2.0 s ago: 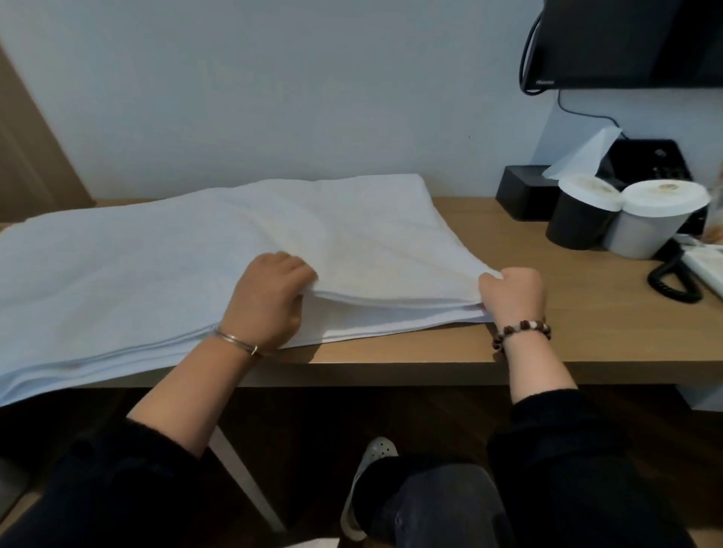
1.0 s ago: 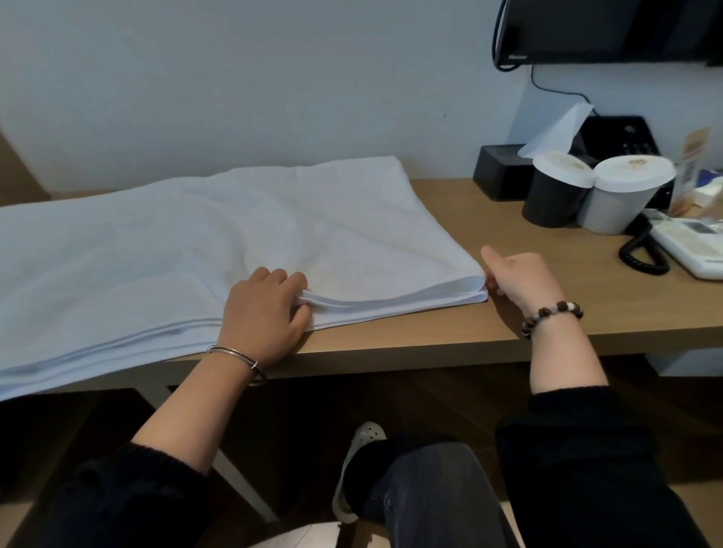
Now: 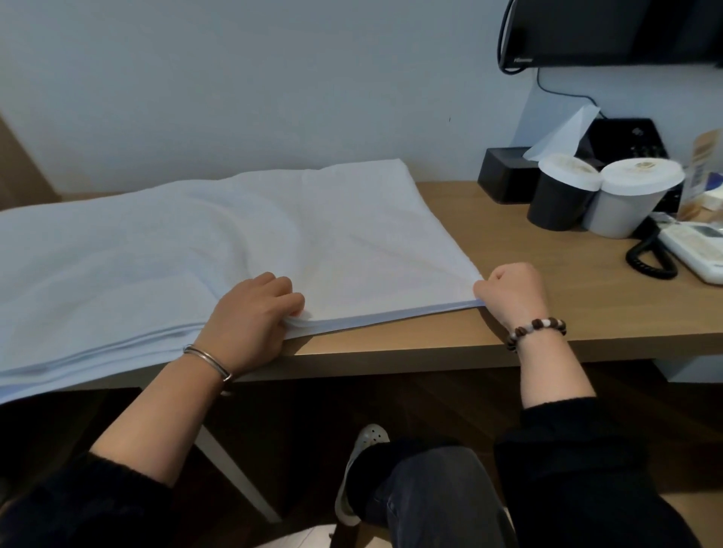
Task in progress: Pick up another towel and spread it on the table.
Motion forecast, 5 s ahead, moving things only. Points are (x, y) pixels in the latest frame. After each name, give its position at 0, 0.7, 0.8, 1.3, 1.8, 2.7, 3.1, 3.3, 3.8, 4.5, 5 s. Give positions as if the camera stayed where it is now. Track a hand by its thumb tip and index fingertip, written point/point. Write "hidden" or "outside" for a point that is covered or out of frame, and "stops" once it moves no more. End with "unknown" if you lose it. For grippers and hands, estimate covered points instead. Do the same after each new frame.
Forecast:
white towel: (226, 251) (228, 251) (227, 252) (229, 257) (229, 257) (228, 259) (229, 258) (226, 258) (225, 258) (221, 260) (213, 265)
left hand: (270, 318)/(281, 322) (358, 308)/(364, 310) (355, 312)/(363, 314) (342, 319)/(363, 309) (214, 330)/(211, 305) (205, 339)/(216, 318) (266, 335)/(276, 329) (271, 316)/(273, 312) (272, 330)/(264, 332) (262, 326)/(258, 316) (60, 355)/(42, 309)
right hand: (482, 286)/(486, 296) (479, 283)/(482, 302) (483, 283)/(487, 301) (369, 239)/(367, 219) (350, 268)/(360, 250) (346, 270)/(361, 248) (302, 285)/(302, 265) (308, 329)/(299, 301) (348, 314)/(339, 321) (360, 270)/(365, 246) (147, 278)/(154, 247)

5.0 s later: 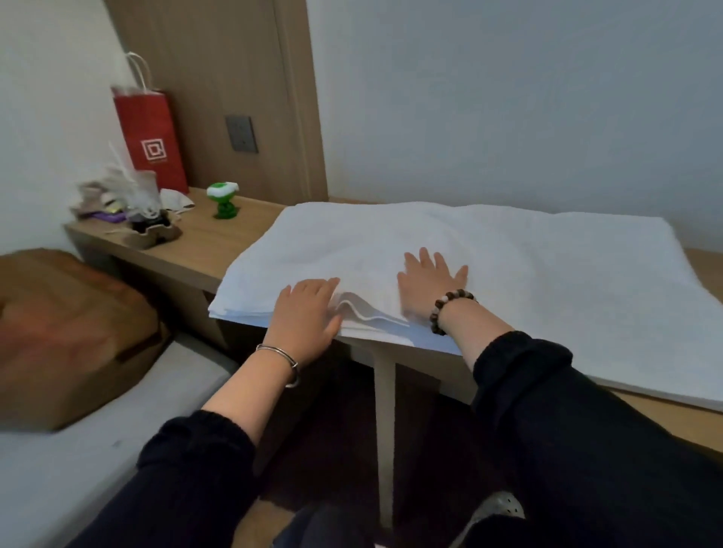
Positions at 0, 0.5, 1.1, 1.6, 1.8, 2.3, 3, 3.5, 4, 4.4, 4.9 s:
white towel: (446, 277) (425, 275) (421, 275) (413, 274) (409, 273) (411, 273) (418, 280) (456, 290) stops
left hand: (341, 310)/(338, 275) (276, 296)/(282, 304) (241, 292)/(256, 292) (211, 302)/(236, 304) (233, 267)/(242, 276) (206, 306)/(226, 315) (254, 307)/(246, 311) (380, 283)/(384, 274) (463, 261)/(454, 248) (486, 277)/(471, 252) (485, 278)/(472, 253)
right hand: (403, 274)/(408, 251) (392, 279)/(400, 263) (358, 276)/(368, 253) (346, 283)/(354, 261) (347, 283)/(355, 261) (346, 283)/(357, 262) (341, 289)/(352, 266) (441, 283)/(448, 264) (518, 272)/(510, 269) (509, 245)/(511, 231) (593, 245)/(605, 236)

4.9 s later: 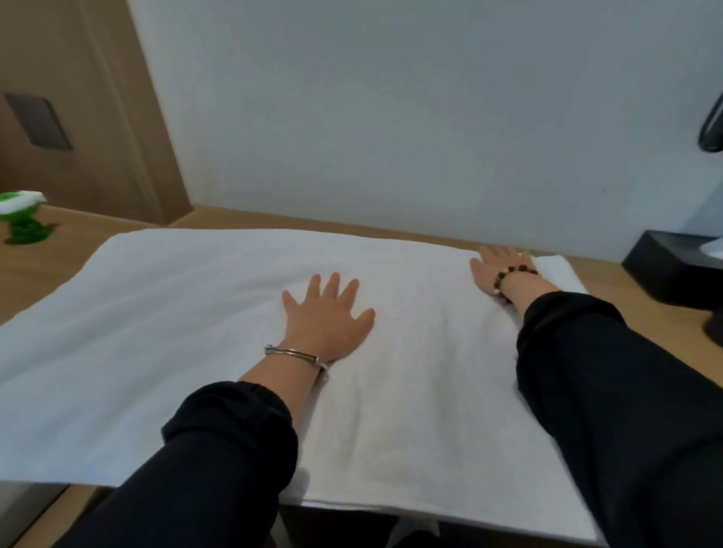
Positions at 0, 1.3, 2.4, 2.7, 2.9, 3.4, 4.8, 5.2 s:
white towel: (328, 345) (355, 338) (338, 341) (338, 341) (338, 341) (338, 341) (302, 310) (287, 312)
left hand: (367, 308)/(354, 276) (430, 291)/(424, 281) (418, 293)/(401, 265) (415, 292)/(404, 265) (366, 286)/(364, 263) (282, 266)/(280, 246) (124, 266)/(96, 262) (139, 241)/(116, 247)
right hand: (476, 258)/(486, 246) (565, 249)/(552, 248) (472, 270)/(481, 254) (506, 263)/(532, 250) (407, 271)/(415, 255) (380, 266)/(390, 254) (187, 264)/(193, 243) (186, 267)/(194, 244)

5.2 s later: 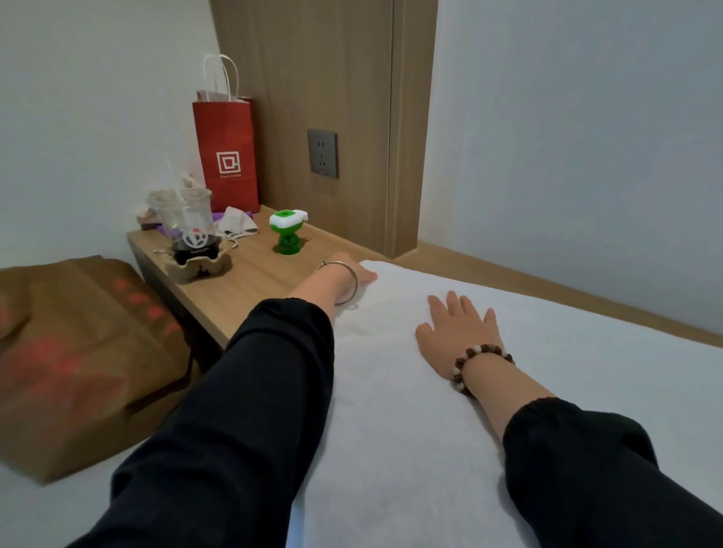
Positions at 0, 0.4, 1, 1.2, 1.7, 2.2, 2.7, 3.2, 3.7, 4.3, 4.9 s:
white towel: (514, 401) (516, 408) (516, 408) (516, 408) (516, 408) (525, 413) (519, 415) (519, 414) (508, 414) (519, 438) outside
left hand: (377, 274)/(353, 275) (367, 268)/(364, 245) (370, 292)/(371, 270) (385, 336)/(393, 311) (317, 343)/(307, 315) (257, 353)/(250, 372) (256, 374)/(241, 359) (268, 370)/(260, 384) (213, 356)/(225, 375) (250, 356)/(252, 362) unknown
right hand: (424, 318)/(431, 291) (428, 319)/(436, 293) (439, 316)/(459, 295) (445, 321)/(462, 300) (398, 400)/(415, 360) (394, 401)/(412, 361) (397, 401)/(415, 362) (399, 400)/(415, 362) (383, 398)/(408, 357) (382, 398)/(405, 361) outside

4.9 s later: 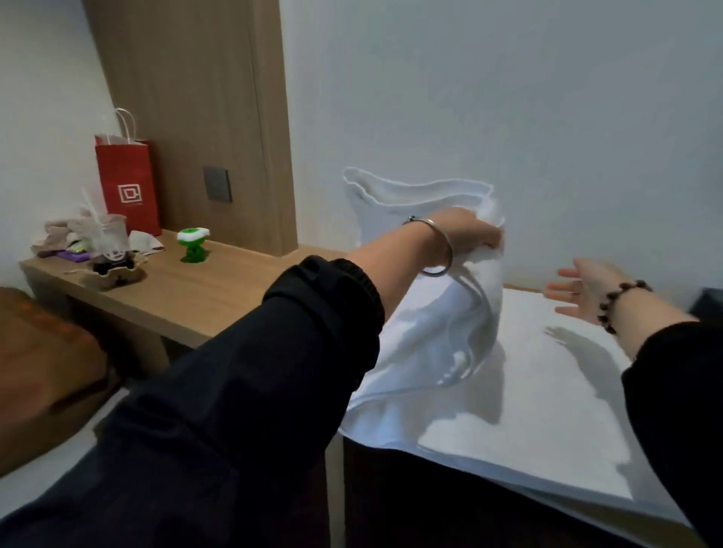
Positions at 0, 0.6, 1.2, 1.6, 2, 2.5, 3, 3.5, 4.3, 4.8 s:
white towel: (463, 350) (461, 354) (442, 335) (439, 338) (439, 337) (439, 336) (440, 336) (420, 337) (441, 334) (429, 331)
left hand: (492, 246)/(489, 249) (441, 345)/(436, 326) (328, 330)/(324, 331) (312, 372)/(306, 359) (308, 379)/(298, 361) (310, 381)/(303, 370) (307, 374)/(302, 354) (330, 361)/(343, 322) (359, 330)/(376, 301) (338, 344)/(365, 336)
right hand: (573, 262)/(549, 276) (504, 339)/(521, 339) (372, 353)/(375, 326) (401, 342)/(399, 346) (396, 395)/(401, 383) (411, 369)/(408, 364) (418, 386)/(406, 374) (438, 373)/(428, 370) (429, 367)/(421, 324) (481, 329)/(469, 323)

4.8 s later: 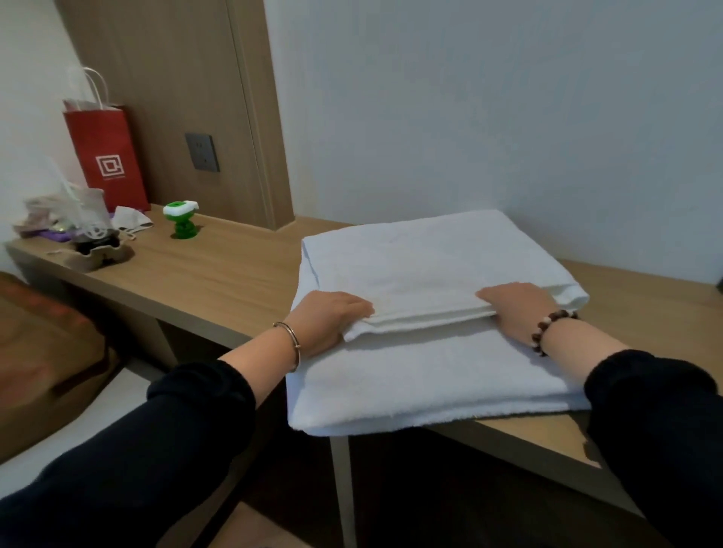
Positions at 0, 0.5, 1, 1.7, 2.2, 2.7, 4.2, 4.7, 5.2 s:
white towel: (435, 305) (441, 309) (438, 283) (424, 298) (423, 301) (423, 303) (420, 306) (414, 305) (414, 306)
left hand: (338, 323)/(366, 313) (372, 314)/(387, 294) (349, 260)/(368, 239) (304, 347)/(338, 325) (340, 330)/(358, 316) (302, 358)/(336, 332) (491, 378)/(483, 326) (500, 387)/(484, 329) (535, 384)/(537, 357)
right hand: (492, 303)/(479, 296) (519, 322)/(494, 289) (516, 242)/(501, 240) (497, 349)/(477, 329) (518, 344)/(482, 311) (504, 384)/(483, 351) (540, 331)/(584, 356) (545, 347)/(549, 357) (552, 371)/(537, 363)

